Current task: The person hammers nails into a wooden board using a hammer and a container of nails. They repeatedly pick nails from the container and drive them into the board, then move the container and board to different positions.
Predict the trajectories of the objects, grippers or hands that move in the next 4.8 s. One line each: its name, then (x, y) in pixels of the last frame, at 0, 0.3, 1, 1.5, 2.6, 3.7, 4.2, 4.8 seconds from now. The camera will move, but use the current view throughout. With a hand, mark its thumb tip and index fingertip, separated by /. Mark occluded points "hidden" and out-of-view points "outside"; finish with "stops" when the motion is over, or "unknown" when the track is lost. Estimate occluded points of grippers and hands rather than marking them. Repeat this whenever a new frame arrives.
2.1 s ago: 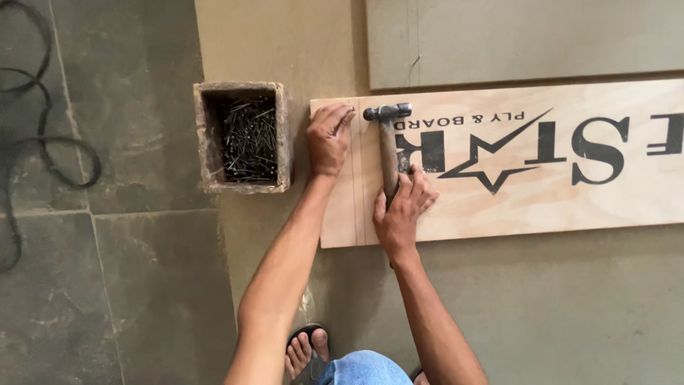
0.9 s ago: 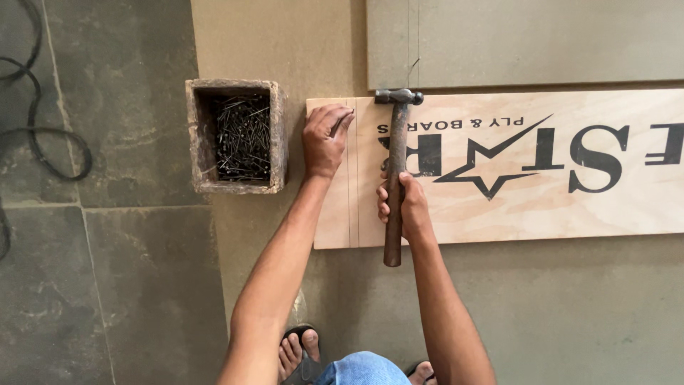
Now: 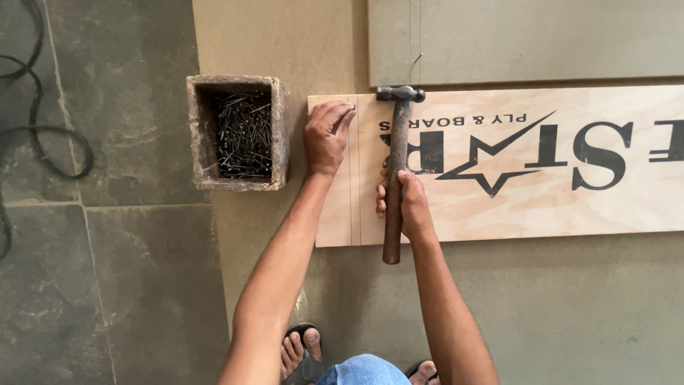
right hand: (402, 171)/(386, 173) (403, 173)/(386, 174) (403, 172)/(385, 173) (402, 172)/(385, 174) (397, 171)/(384, 173) (393, 177)/(396, 180) (396, 183)/(408, 175) (403, 190)/(417, 173)

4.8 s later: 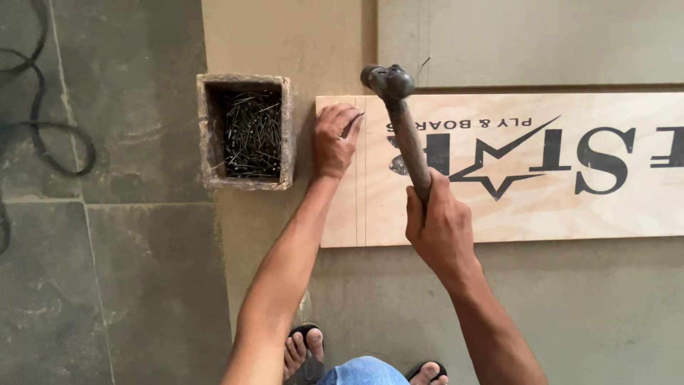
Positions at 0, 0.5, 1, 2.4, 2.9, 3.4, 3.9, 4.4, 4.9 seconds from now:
ball-peen hammer with wooden handle: (415, 158) (410, 160) (403, 157) (397, 163) (413, 166) (398, 176) (399, 184) (406, 187) (401, 192)
left hand: (360, 120)/(358, 113) (360, 119)/(357, 113) (361, 119)/(359, 112) (357, 121)/(358, 114) (363, 120)/(357, 114) (360, 118)/(357, 108) (248, 148)/(246, 141) (258, 140)/(249, 136) (256, 129)/(250, 134)
right hand: (411, 191)/(425, 174) (406, 191)/(420, 175) (403, 190)/(417, 174) (395, 190)/(409, 185) (403, 196)/(416, 192) (386, 195)/(388, 199) (384, 186)/(387, 205) stops

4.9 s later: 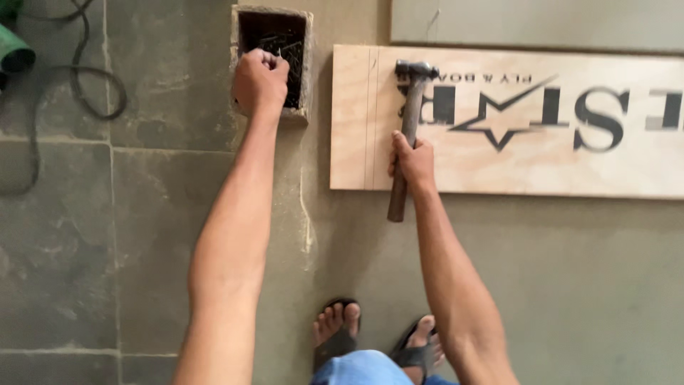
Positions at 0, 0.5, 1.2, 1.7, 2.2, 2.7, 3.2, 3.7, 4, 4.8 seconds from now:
ball-peen hammer with wooden handle: (408, 130) (413, 172) (409, 197) stops
thin metal nail: (279, 55) (334, 148) (367, 170) (370, 166) (370, 168) hidden hidden hidden hidden hidden
left hand: (279, 62)/(273, 69) (325, 150)/(329, 139) (368, 173)/(367, 166) (372, 169)/(368, 164) (373, 170)/(369, 165) (239, 108)/(245, 109) (282, 61)/(281, 54) (280, 68)/(272, 66) (336, 124)/(338, 125) (372, 171)/(369, 165)
right hand: (394, 129)/(394, 146) (398, 177)/(398, 189) (396, 205)/(398, 215) stops

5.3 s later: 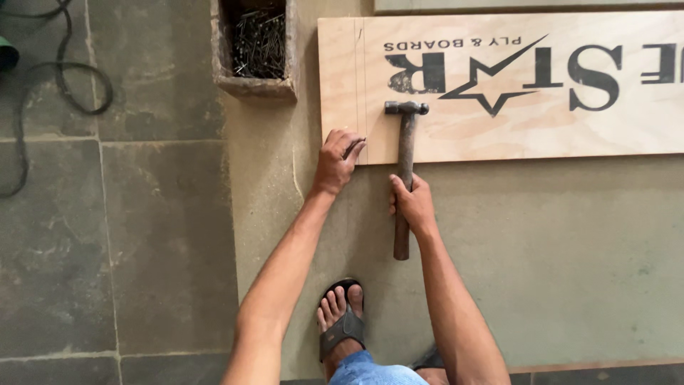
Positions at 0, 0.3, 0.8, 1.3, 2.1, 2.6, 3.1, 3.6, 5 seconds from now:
ball-peen hammer with wooden handle: (405, 168) (404, 166) (404, 167) (405, 166) (419, 183) (422, 184) (414, 179) (413, 183) (405, 180)
right hand: (392, 175)/(393, 186) (391, 174)/(393, 186) (391, 174)/(392, 185) (396, 176)/(394, 179) (415, 200)/(422, 192) (416, 200)/(424, 195) (414, 202)/(424, 188) (412, 204)/(421, 191) (406, 200)/(416, 190)

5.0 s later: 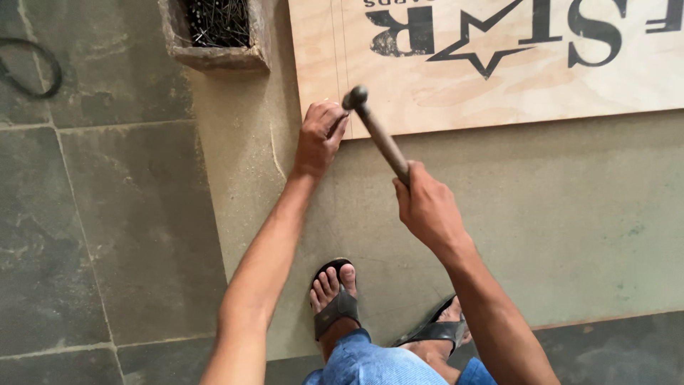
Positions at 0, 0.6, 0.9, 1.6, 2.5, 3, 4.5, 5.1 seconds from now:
ball-peen hammer with wooden handle: (394, 158) (400, 149) (394, 155) (397, 166) (387, 167) (389, 167) (397, 140) (397, 139)
left hand: (348, 120)/(345, 113) (347, 119)/(344, 111) (345, 119)/(344, 112) (347, 123)/(345, 117) (346, 124)/(343, 117) (347, 123)/(345, 116) (332, 124)/(345, 110) (283, 58)/(255, 29)
right hand: (397, 180)/(407, 168) (400, 178)/(412, 164) (391, 176)/(403, 167) (391, 185)/(404, 170) (387, 189)/(399, 178) (386, 187)/(397, 178) (388, 148)/(390, 158) (393, 140)/(389, 155)

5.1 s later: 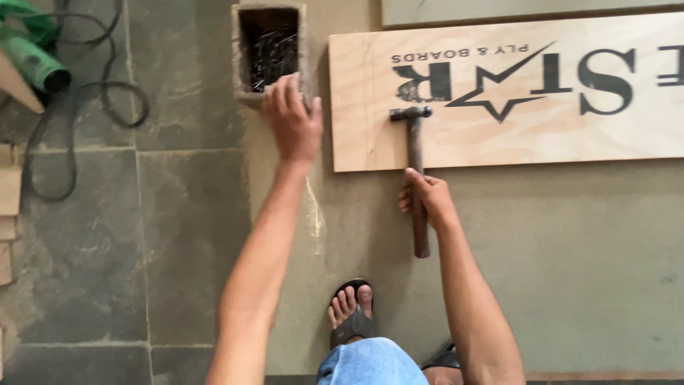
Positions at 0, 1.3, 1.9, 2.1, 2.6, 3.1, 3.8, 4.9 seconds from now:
ball-peen hammer with wooden handle: (416, 170) (505, 150) outside outside outside outside outside outside
wooden box of nails: (270, 53) (425, 102) (660, 53) (656, 60) (683, 60) outside stops
left hand: (321, 100)/(301, 78) (440, 144)/(413, 132) (673, 100)/(660, 100) (673, 100)/(664, 99) outside outside outside outside
right hand: (412, 171)/(409, 185) (492, 160)/(500, 156) outside outside outside outside outside outside

